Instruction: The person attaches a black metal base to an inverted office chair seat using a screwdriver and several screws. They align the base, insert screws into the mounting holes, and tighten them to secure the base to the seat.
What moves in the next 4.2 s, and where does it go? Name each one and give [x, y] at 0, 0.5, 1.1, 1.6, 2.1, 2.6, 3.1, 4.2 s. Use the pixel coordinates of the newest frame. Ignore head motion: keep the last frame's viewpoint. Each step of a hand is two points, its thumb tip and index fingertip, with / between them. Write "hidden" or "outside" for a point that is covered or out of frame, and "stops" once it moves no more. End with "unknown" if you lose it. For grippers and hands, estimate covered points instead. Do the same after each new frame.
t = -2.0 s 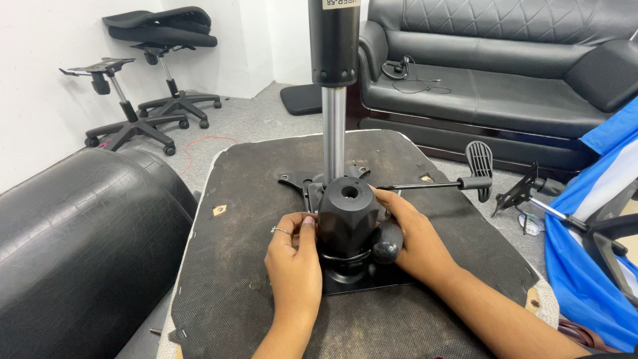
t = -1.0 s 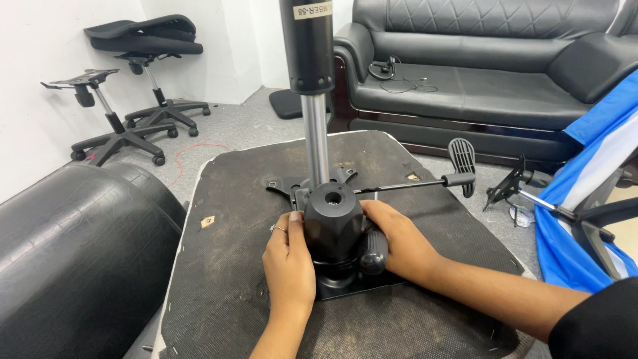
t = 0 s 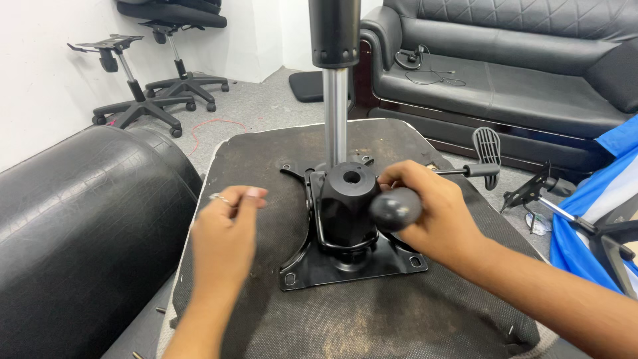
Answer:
black-handled screwdriver: [396, 208] [284, 253] [181, 295] [206, 242] [209, 243] [216, 240] stops
left hand: [252, 192]/[260, 194] [177, 215]/[188, 214] [145, 286]/[146, 279] [174, 318]/[163, 304] [172, 325]/[161, 302] [166, 329]/[165, 310] [173, 318]/[172, 316] [206, 335]/[207, 328]
right hand: [384, 212]/[387, 183] [330, 243]/[309, 218] [237, 290]/[213, 272] [229, 253]/[228, 231] [230, 260]/[230, 234] [227, 260]/[237, 235] stops

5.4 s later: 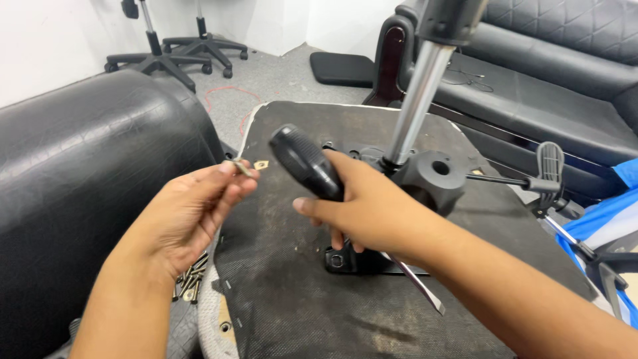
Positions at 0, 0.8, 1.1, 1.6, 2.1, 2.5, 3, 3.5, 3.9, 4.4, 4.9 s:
black metal chair base with gas cylinder: [397, 170] [397, 170] [408, 182] [415, 170] [430, 168] [426, 167] [426, 174] [421, 180] [402, 181] [389, 178] [396, 175]
black-handled screwdriver: [311, 168] [472, 171] [443, 164] [475, 133] [507, 138] [476, 138] [480, 155] [494, 166] [501, 151] [486, 128] [484, 109]
handful of metal screws: [241, 169] [353, 228] [329, 209] hidden hidden hidden hidden hidden hidden hidden hidden
left hand: [226, 166]/[244, 171] [340, 214]/[354, 227] [313, 198]/[332, 201] [338, 200]/[341, 222] [327, 195]/[339, 200] [350, 181]/[361, 190] [382, 118]/[364, 116] [451, 127]/[430, 125] [428, 123]/[411, 123] [421, 118]/[392, 118] [428, 121]/[399, 119]
right hand: [299, 212]/[308, 171] [423, 206]/[471, 124] [417, 197]/[434, 162] [453, 168]/[456, 134] [480, 168]/[480, 139] [460, 160]/[470, 127] [465, 174]/[473, 142] [473, 182]/[479, 147] [472, 177]/[463, 145] [461, 158]/[452, 118] [466, 125]/[483, 96]

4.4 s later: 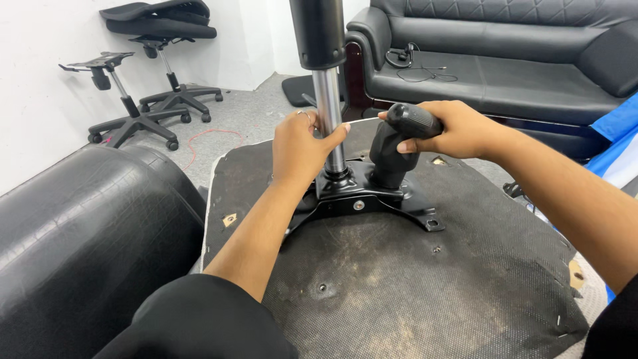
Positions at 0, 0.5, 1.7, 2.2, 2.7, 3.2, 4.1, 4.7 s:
black metal chair base with gas cylinder: [341, 187] [346, 183] [355, 189] [352, 189] [346, 187] [354, 194] [342, 174] [345, 180]
black-handled screwdriver: [415, 121] [403, 104] [366, 44] [363, 45] [330, 217] [339, 225] [368, 195] [374, 207]
left hand: [349, 126]/[327, 131] [355, 128]/[333, 131] [309, 147]/[303, 150] [281, 195]/[276, 194] [284, 192]/[279, 192] [287, 209]/[282, 210] [304, 234]/[299, 234] [314, 246]/[309, 244]
right hand: [398, 155]/[383, 117] [390, 124]/[400, 92] [333, 81]/[351, 62] [333, 78]/[354, 54] [321, 243]/[358, 229] [345, 250]/[366, 244] [389, 210]/[390, 206] [397, 217]/[396, 207]

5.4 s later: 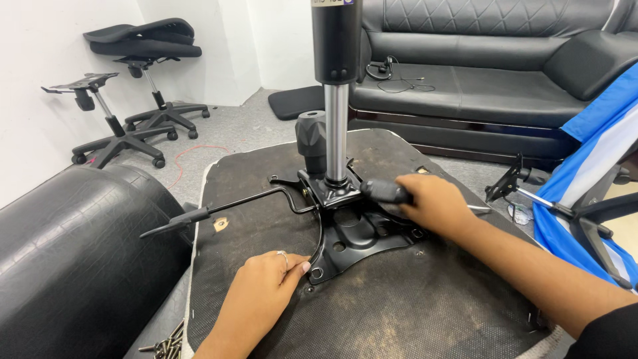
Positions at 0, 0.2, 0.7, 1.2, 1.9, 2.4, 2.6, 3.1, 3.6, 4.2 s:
black metal chair base with gas cylinder: [337, 192] [337, 195] [339, 196] [342, 199] [343, 199] [339, 205] [339, 205] [337, 202] stops
black-handled screwdriver: [390, 192] [414, 180] [445, 186] [423, 211] [416, 256] [414, 255] [414, 257] [427, 248] [430, 257] [411, 219]
left hand: [305, 265]/[309, 259] [306, 272]/[306, 263] [297, 271]/[301, 258] [301, 272]/[307, 259] [296, 274]/[302, 259] [292, 285]/[296, 271] [293, 286]/[295, 274] [290, 282]/[290, 276] stops
right hand: [401, 205]/[398, 185] [428, 195]/[423, 179] [444, 201]/[455, 183] [441, 223]/[430, 199] [433, 257]/[409, 239] [428, 258]/[409, 241] [432, 258]/[411, 242] [446, 253]/[416, 229] [446, 263]/[413, 243] [416, 245]/[405, 211]

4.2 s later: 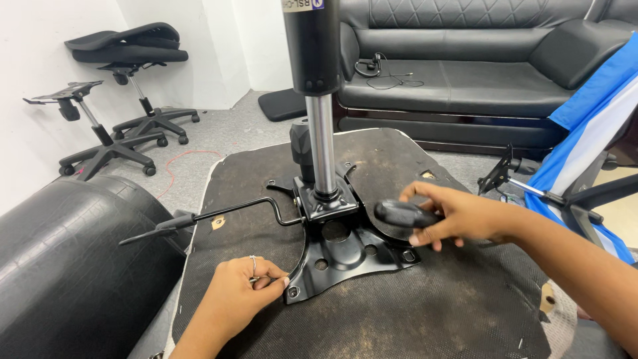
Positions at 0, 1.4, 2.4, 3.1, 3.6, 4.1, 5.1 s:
right hand: [414, 242]/[402, 207] [416, 249]/[408, 248] [413, 252]/[413, 253] stops

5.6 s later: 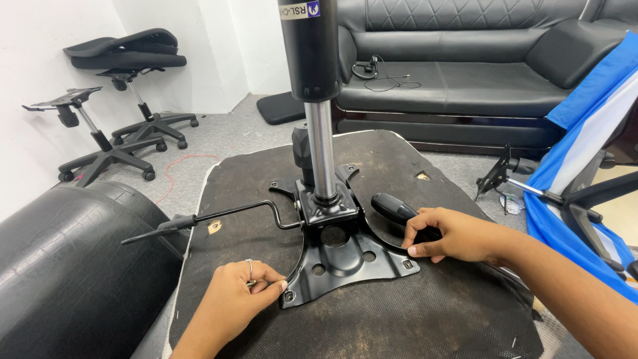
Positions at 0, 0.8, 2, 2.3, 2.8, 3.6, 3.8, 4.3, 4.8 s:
right hand: [404, 255]/[410, 256] [403, 252]/[394, 242] [401, 250]/[394, 243] [403, 251]/[395, 243] [406, 254]/[407, 251] [407, 255]/[411, 254] [405, 253]/[409, 250] stops

